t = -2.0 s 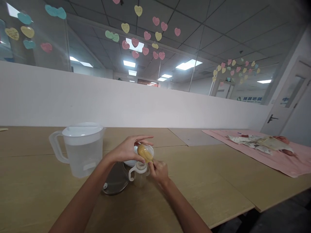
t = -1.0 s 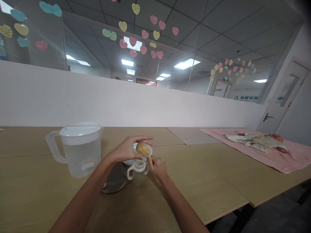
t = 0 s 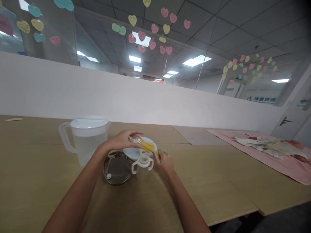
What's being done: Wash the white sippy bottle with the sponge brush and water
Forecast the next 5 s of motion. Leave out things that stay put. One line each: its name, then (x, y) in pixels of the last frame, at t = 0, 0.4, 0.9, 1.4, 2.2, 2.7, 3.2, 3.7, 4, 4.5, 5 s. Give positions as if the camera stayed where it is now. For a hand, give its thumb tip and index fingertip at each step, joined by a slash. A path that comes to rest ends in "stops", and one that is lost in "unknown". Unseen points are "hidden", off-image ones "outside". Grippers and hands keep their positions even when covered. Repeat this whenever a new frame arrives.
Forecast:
yellow sponge brush with green handle: (151, 149) (154, 145) (160, 139) (156, 139) (157, 141) (156, 144) (157, 143) (153, 144) (151, 148) stops
clear dome bottle cap: (137, 140) (118, 158) stops
clear silicone nipple: hidden hidden hidden hidden (141, 147) (141, 146) (141, 142) (142, 140) (140, 141) (120, 164) (123, 171)
left hand: (141, 148)/(143, 136) (119, 161)/(123, 154) (131, 152)/(133, 143) (145, 149)/(145, 145) (138, 148)/(141, 146) (138, 149)/(141, 147) (137, 145)/(143, 142) (141, 138)/(142, 133) (140, 137)/(144, 135) (122, 161)/(123, 157) (132, 155)/(131, 155)
right hand: (154, 152)/(158, 158) (157, 149)/(161, 157) (165, 150)/(162, 146) (163, 149)/(160, 146) (163, 150)/(160, 149) (155, 151)/(154, 149) (158, 150)/(156, 146) (157, 148)/(157, 156) (154, 151)/(157, 156) (158, 153)/(158, 156) (161, 155)/(158, 156)

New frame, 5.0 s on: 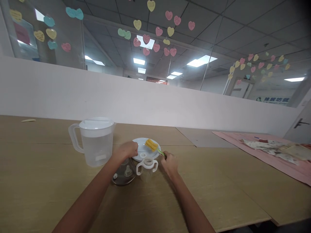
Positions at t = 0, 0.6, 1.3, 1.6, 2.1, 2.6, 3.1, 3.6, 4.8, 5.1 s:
yellow sponge brush with green handle: (156, 149) (156, 149) (156, 149) (156, 152) (156, 149) (156, 149) (158, 147) (165, 140) (153, 148) (154, 153)
sippy bottle with white handles: (147, 168) (147, 168) (147, 168) (147, 168) (147, 168) (147, 168) (147, 168) (149, 167) (138, 141) (145, 149)
white screw collar ring: (142, 155) (144, 150) (143, 142) (146, 144) (128, 143) (127, 171) (125, 171) hidden (125, 170) (125, 170)
left hand: (136, 155)/(136, 156) (147, 149)/(142, 151) (142, 148)/(140, 145) (146, 151)/(147, 138) (129, 150)/(125, 146) (133, 171)/(128, 166) (128, 169)/(129, 165) (153, 170)/(153, 162) (140, 145)/(145, 138) (145, 151)/(152, 145)
right hand: (165, 157)/(163, 157) (165, 155)/(162, 159) (164, 155)/(162, 159) (163, 155)/(160, 159) (165, 154)/(162, 158) (165, 155)/(164, 159) (166, 154)/(164, 157) (169, 152)/(167, 145) (162, 154)/(163, 154) (158, 155)/(159, 159)

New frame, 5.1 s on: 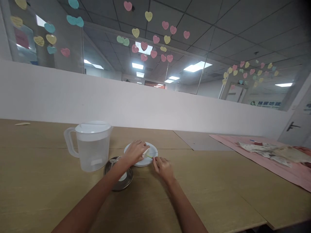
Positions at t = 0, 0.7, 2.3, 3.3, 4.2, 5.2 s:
yellow sponge brush with green handle: (151, 157) hidden (161, 168) stops
sippy bottle with white handles: (142, 153) (154, 164) (147, 180) stops
clear straw with white weighted ball: (113, 163) (113, 163) (106, 170) (142, 142) (141, 141) (138, 142)
thin wire straw brush: hidden hidden (137, 150) hidden (155, 126) (143, 131)
left hand: (142, 155)/(149, 149) (158, 164)/(157, 150) (116, 159)/(117, 162) (144, 138)/(147, 140) (144, 141)/(146, 144) (145, 136)/(146, 141)
right hand: (155, 159)/(156, 163) (164, 166)/(165, 167) (138, 148)/(139, 151) unknown

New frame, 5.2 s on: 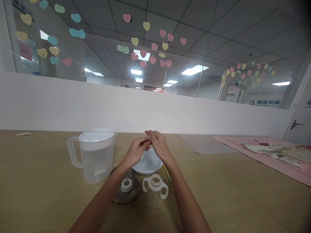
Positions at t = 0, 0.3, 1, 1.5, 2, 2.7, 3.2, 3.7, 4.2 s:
white screw collar ring: (127, 185) (127, 185) (127, 185) (127, 185) (127, 185) (129, 176) (130, 169) (144, 153) (148, 144)
clear straw with white weighted ball: (145, 149) (148, 146) (139, 148) (143, 150) (147, 157) (156, 155) (156, 170) (154, 192) (154, 192)
thin wire straw brush: (151, 137) (159, 138) (147, 157) stops
left hand: (151, 142)/(153, 147) (151, 146)/(151, 153) (141, 147)/(142, 152) (143, 147)/(143, 151) (137, 164)/(134, 167) unknown
right hand: (153, 130)/(147, 133) (169, 125)/(163, 135) (170, 139)/(169, 143) (148, 148)/(145, 144) (149, 154)/(147, 152) (153, 150)/(150, 152) (150, 162)/(148, 163) (139, 164)/(133, 148) (142, 153)/(137, 135)

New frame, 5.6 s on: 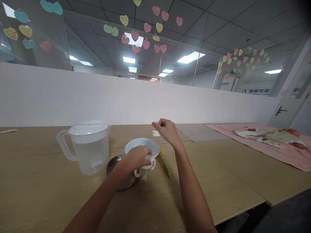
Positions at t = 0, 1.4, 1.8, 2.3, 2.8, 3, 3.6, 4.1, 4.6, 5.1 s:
clear dome bottle cap: hidden hidden hidden hidden (121, 166) (122, 165) (148, 157) stops
white screw collar ring: (156, 133) (147, 161) (146, 162) stops
clear silicone nipple: (156, 127) hidden (146, 157) (146, 158) (145, 158) (145, 157) hidden hidden hidden hidden
left hand: (149, 162)/(152, 158) (140, 172)/(141, 165) (141, 173)/(142, 165) (140, 174)/(140, 167) (123, 166)/(126, 160) (123, 165)/(125, 162) (148, 158)/(152, 154) (146, 157)/(149, 152) (145, 160)/(147, 152) (143, 161)/(147, 152)
right hand: (153, 123)/(157, 130) (144, 157)/(146, 157) (148, 158)/(146, 154) (144, 156)/(144, 154) (144, 161)/(146, 154) (144, 165)/(144, 156) (142, 167)/(148, 148) (140, 167)/(147, 148) (141, 165)/(147, 148) (140, 163)/(143, 156)

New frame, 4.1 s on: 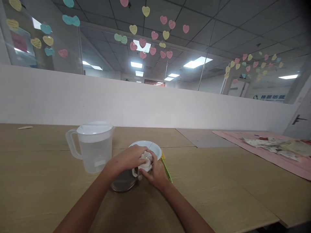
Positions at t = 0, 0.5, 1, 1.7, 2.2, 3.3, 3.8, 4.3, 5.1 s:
clear dome bottle cap: (147, 159) (146, 158) (146, 159) (146, 158) (148, 160) (139, 160) (147, 160) (148, 159) (149, 156)
left hand: (146, 160)/(150, 154) (146, 162)/(148, 154) (144, 164)/(148, 154) (147, 162)/(150, 152) (148, 166)/(148, 165) (140, 159)/(143, 161) (145, 163)/(151, 162) unknown
right hand: (141, 170)/(149, 151) (141, 168)/(149, 151) (141, 165)/(145, 159) (141, 171)/(151, 149) (142, 170)/(152, 149) (142, 171)/(149, 150) (141, 171)/(151, 149) stops

